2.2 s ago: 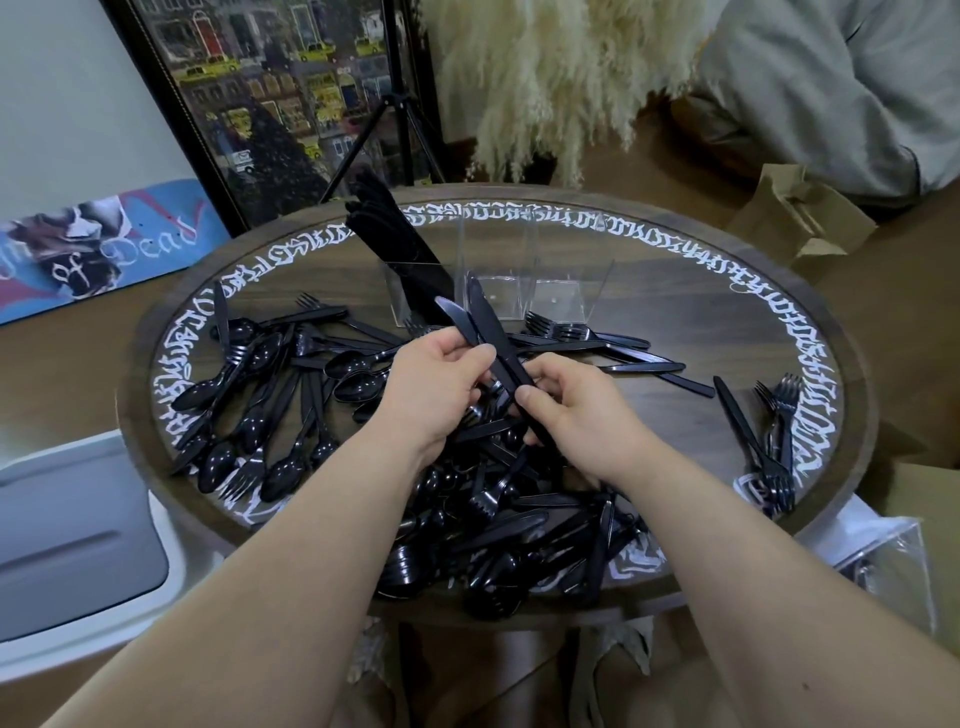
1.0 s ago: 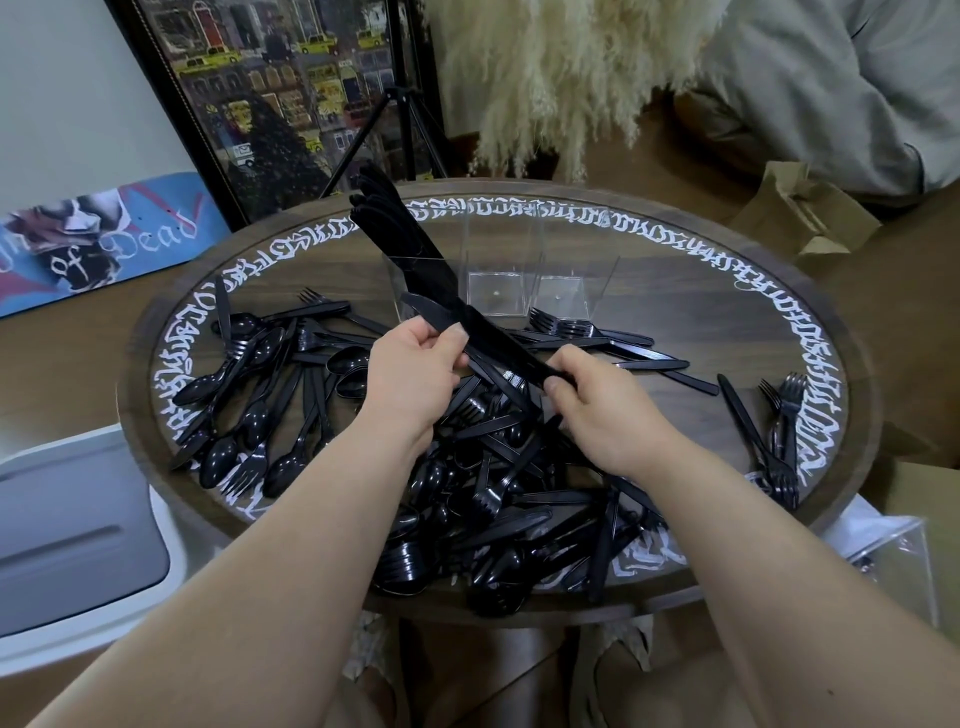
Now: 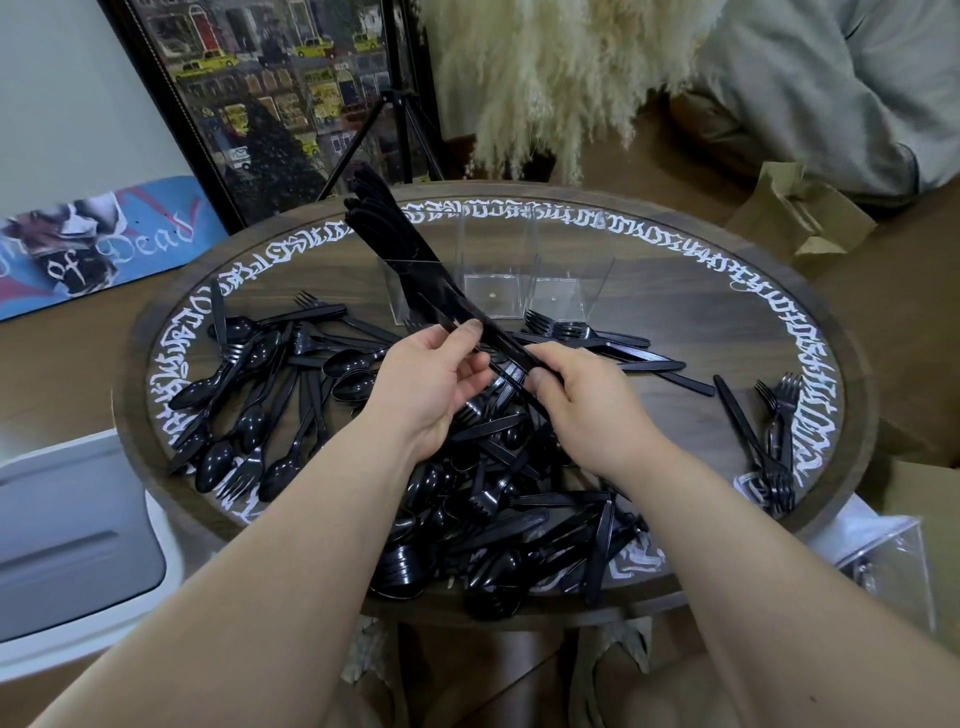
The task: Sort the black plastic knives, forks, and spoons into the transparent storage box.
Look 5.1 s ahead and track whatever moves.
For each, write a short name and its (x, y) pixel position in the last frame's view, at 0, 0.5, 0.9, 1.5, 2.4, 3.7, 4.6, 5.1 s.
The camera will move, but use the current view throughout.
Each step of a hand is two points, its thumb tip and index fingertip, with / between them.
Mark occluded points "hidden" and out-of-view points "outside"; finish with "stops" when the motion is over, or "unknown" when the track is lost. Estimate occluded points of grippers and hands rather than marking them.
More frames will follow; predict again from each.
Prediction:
bunch of black plastic knives: (487, 339) (496, 360) (487, 346) (482, 343) (448, 293) (396, 247) hidden hidden
pile of black plastic cutlery: (473, 488) (473, 488) (473, 488) (473, 488) (473, 488) (473, 488) (523, 508) (492, 487)
left hand: (480, 324)/(482, 330) (484, 330)/(489, 333) (480, 332)/(483, 325) (485, 324)/(493, 311) (414, 274)/(419, 270) (432, 328)/(409, 259) (481, 553)/(486, 437) (444, 490)/(426, 402)
right hand: (533, 368)/(507, 355) (553, 362)/(520, 358) (519, 368)/(498, 382) (506, 372)/(479, 338) (502, 331)/(482, 306) (527, 362)/(511, 292) (616, 521)/(587, 469) (583, 453)/(550, 411)

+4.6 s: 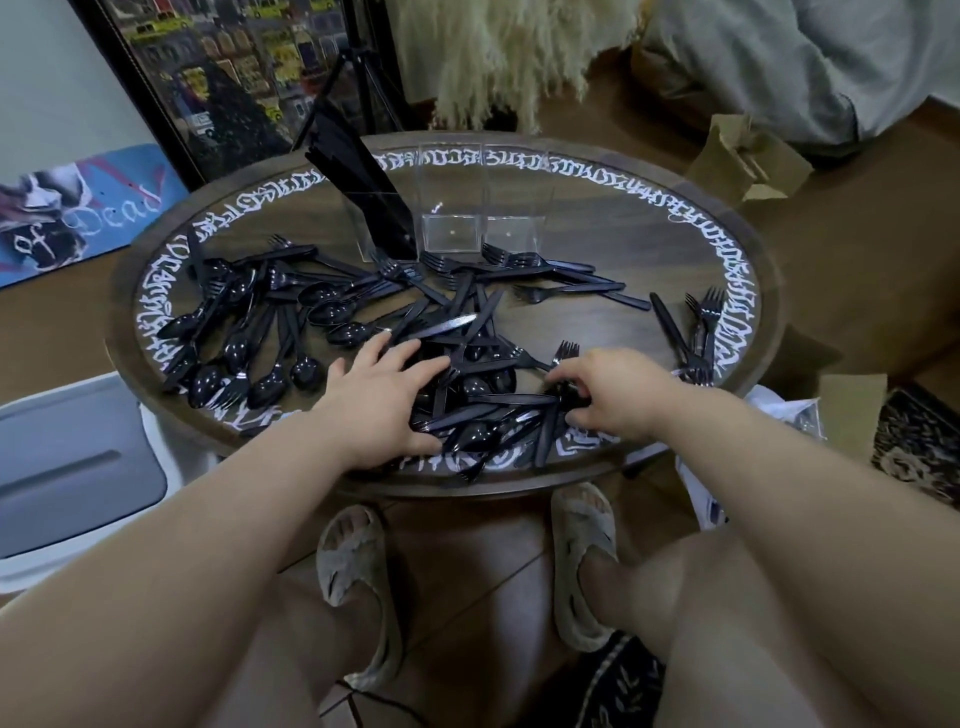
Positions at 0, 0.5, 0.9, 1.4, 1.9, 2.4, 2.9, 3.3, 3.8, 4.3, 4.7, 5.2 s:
pile of black plastic cutlery: (473, 383) (448, 368) (425, 362) (426, 358) (440, 352) (448, 346) (442, 347) (454, 347) (418, 354) (396, 356) (413, 355) (420, 358)
left hand: (446, 442)/(448, 348) (412, 393)/(393, 321) (358, 383)/(358, 335) (352, 398)/(354, 340) (384, 382)/(382, 331) (407, 367)/(376, 311) (373, 346)/(363, 302) (418, 335)/(423, 295) (339, 339)/(339, 303) (348, 432)/(315, 426) (353, 385)/(345, 375) (342, 360)/(337, 322)
right hand: (561, 410)/(537, 373) (530, 353)/(501, 321) (480, 367)/(473, 332) (511, 337)/(514, 329) (542, 324)/(549, 319) (528, 337)/(504, 302) (554, 325)/(540, 290) (538, 358)/(516, 322) (472, 378)/(439, 335) (434, 370)/(414, 326) (462, 328)/(455, 326) (457, 302)/(449, 292)

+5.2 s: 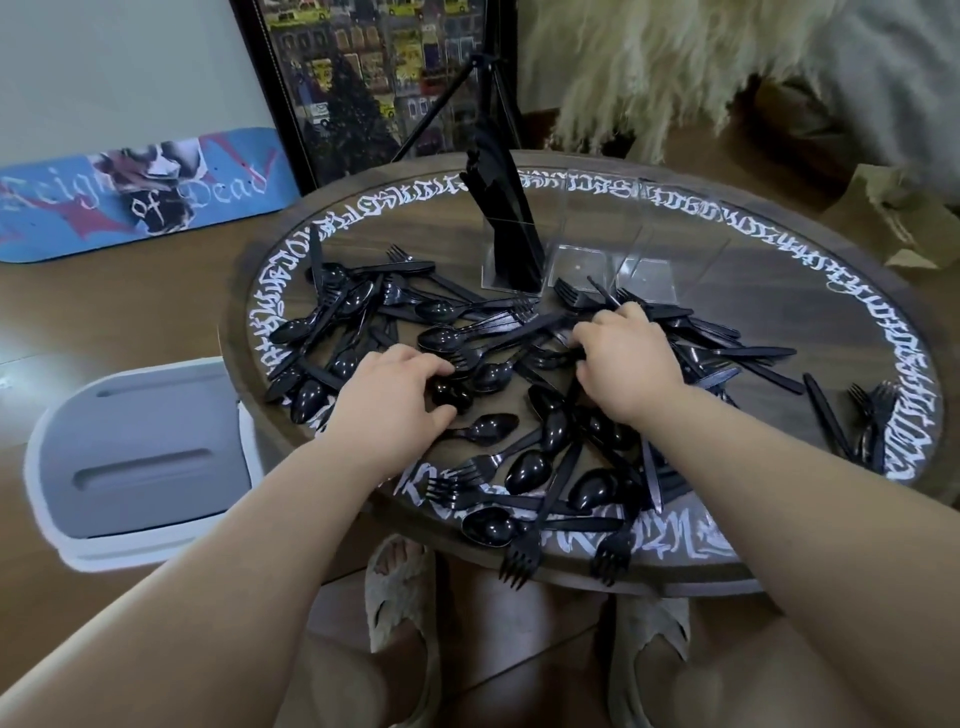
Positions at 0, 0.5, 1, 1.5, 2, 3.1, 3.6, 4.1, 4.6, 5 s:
pile of black plastic cutlery: (510, 390) (511, 393) (524, 426) stops
small bunch of black plastic forks: hidden (587, 343) (523, 364) (496, 369) (476, 376) (559, 379) (579, 376) (579, 383) (581, 356) (613, 170)
left hand: (456, 399)/(454, 355) (471, 392)/(457, 340) (531, 367)/(499, 330) (458, 347)/(465, 339) (435, 345)/(440, 343) (540, 370)/(553, 352) (542, 374)/(563, 353) (553, 362)/(566, 338) (552, 328)/(575, 317) (585, 126)/(604, 111)
right hand: (584, 351)/(573, 336) (603, 353)/(594, 341) (541, 371)/(527, 361) (512, 386)/(487, 357) (557, 348)/(567, 338) (586, 398)/(578, 389) (606, 392)/(600, 371) (593, 401)/(581, 376) (613, 372)/(579, 342) (641, 284)/(644, 222)

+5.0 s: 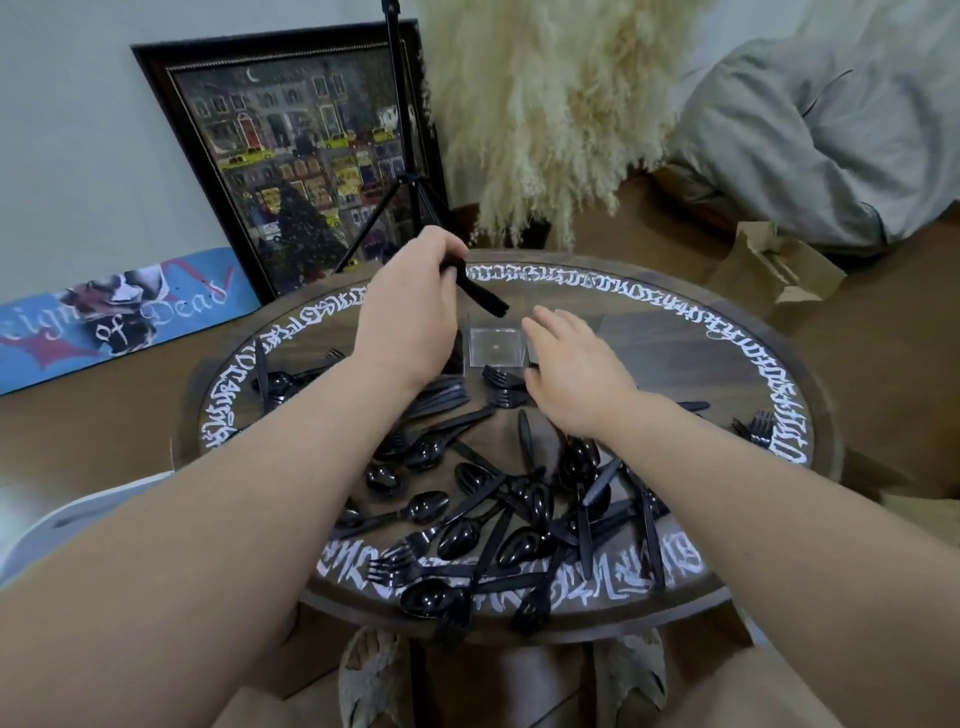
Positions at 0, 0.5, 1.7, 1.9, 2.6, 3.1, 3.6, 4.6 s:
small bunch of black plastic forks: (473, 288) (480, 316) (500, 325) stops
bunch of black plastic forks: (506, 380) (506, 380) (552, 389) (555, 389) (564, 363) (529, 356) (517, 394) (488, 405)
left hand: (445, 261)/(460, 247) (463, 310)/(482, 292) (510, 415)/(504, 374) (508, 414)/(497, 385) (507, 399)/(499, 383) (518, 374)/(509, 409) (516, 412)/(505, 449) (471, 395)/(471, 390)
right hand: (528, 362)/(525, 312) (537, 358)/(522, 308) (572, 403)/(569, 379) (583, 389)/(583, 367) (572, 371)/(572, 366) (534, 379)/(527, 371) (529, 420)/(509, 413) (502, 427)/(492, 420)

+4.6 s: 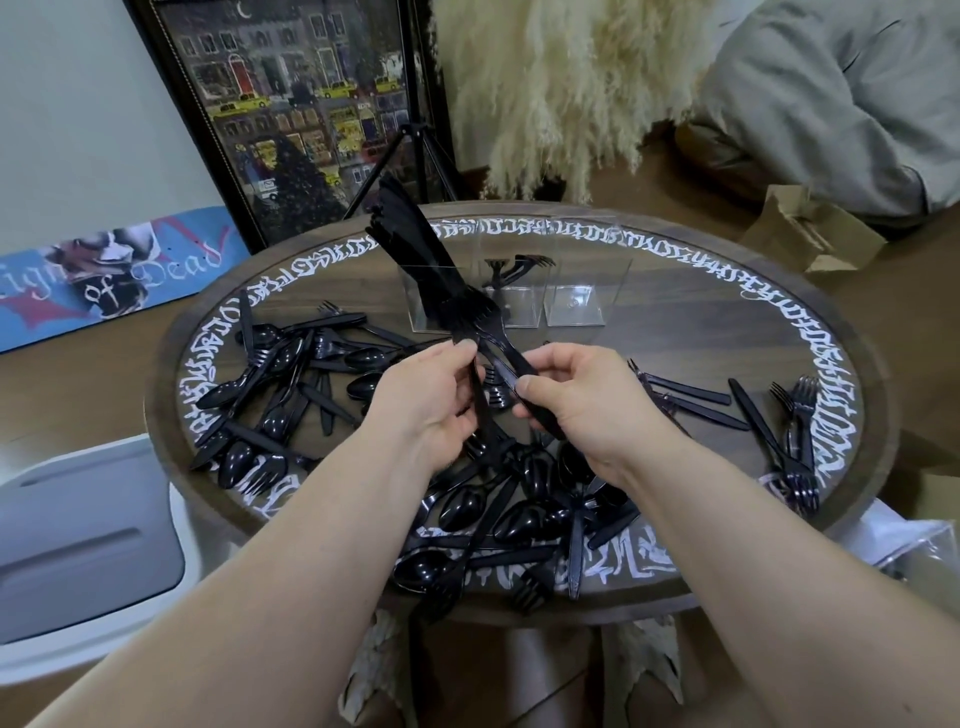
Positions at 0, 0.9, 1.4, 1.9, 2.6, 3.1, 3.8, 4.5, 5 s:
bunch of black plastic forks: (498, 357) (493, 366) (485, 355) (497, 345) (482, 347) (483, 386) (525, 337) (537, 245) (537, 263)
left hand: (478, 346)/(478, 339) (466, 352)/(473, 340) (466, 349)/(475, 320) (451, 331)/(440, 320) (463, 319)/(441, 273) (470, 326)/(486, 341) (523, 354)/(510, 361) (496, 264)/(508, 237) (503, 262)/(510, 226)
right hand: (513, 382)/(503, 373) (530, 374)/(491, 355) (529, 371)/(489, 332) (553, 361)/(513, 329) (507, 359)/(486, 337) (517, 342)/(508, 320) (557, 325)/(539, 302) (560, 215)/(552, 217) (538, 262)/(535, 226)

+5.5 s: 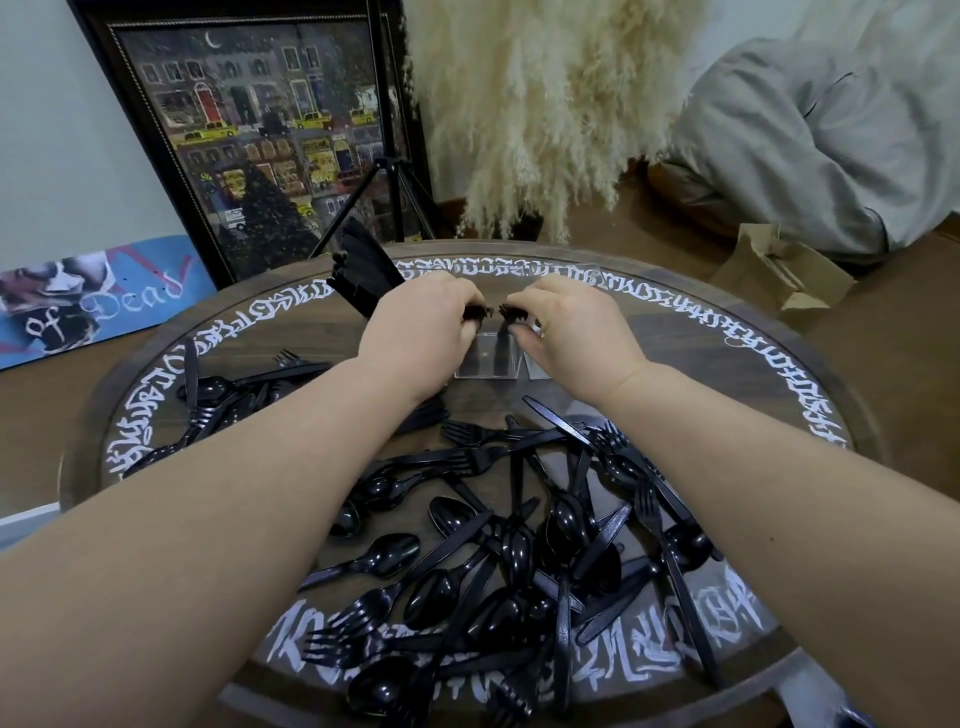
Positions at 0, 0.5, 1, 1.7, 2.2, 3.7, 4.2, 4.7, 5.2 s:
bunch of black plastic forks: (813, 529) (813, 529) (831, 510) (781, 518) (789, 529) (537, 504) (492, 487) (505, 489) (481, 487)
left hand: (471, 311)/(479, 293) (489, 351)/(489, 308) (709, 533)/(697, 458) (722, 535)/(706, 466) (736, 527)/(742, 522) (489, 488)/(500, 494) (456, 477)/(472, 487) (500, 497)/(506, 511) (435, 463)/(456, 470)
right hand: (516, 319)/(510, 305) (541, 357)/(538, 311) (810, 499)/(814, 486) (726, 502)/(769, 526) (743, 504)/(770, 514) (493, 474)/(501, 477) (475, 464)/(470, 488) (485, 471)/(502, 473) (492, 451)/(486, 469)

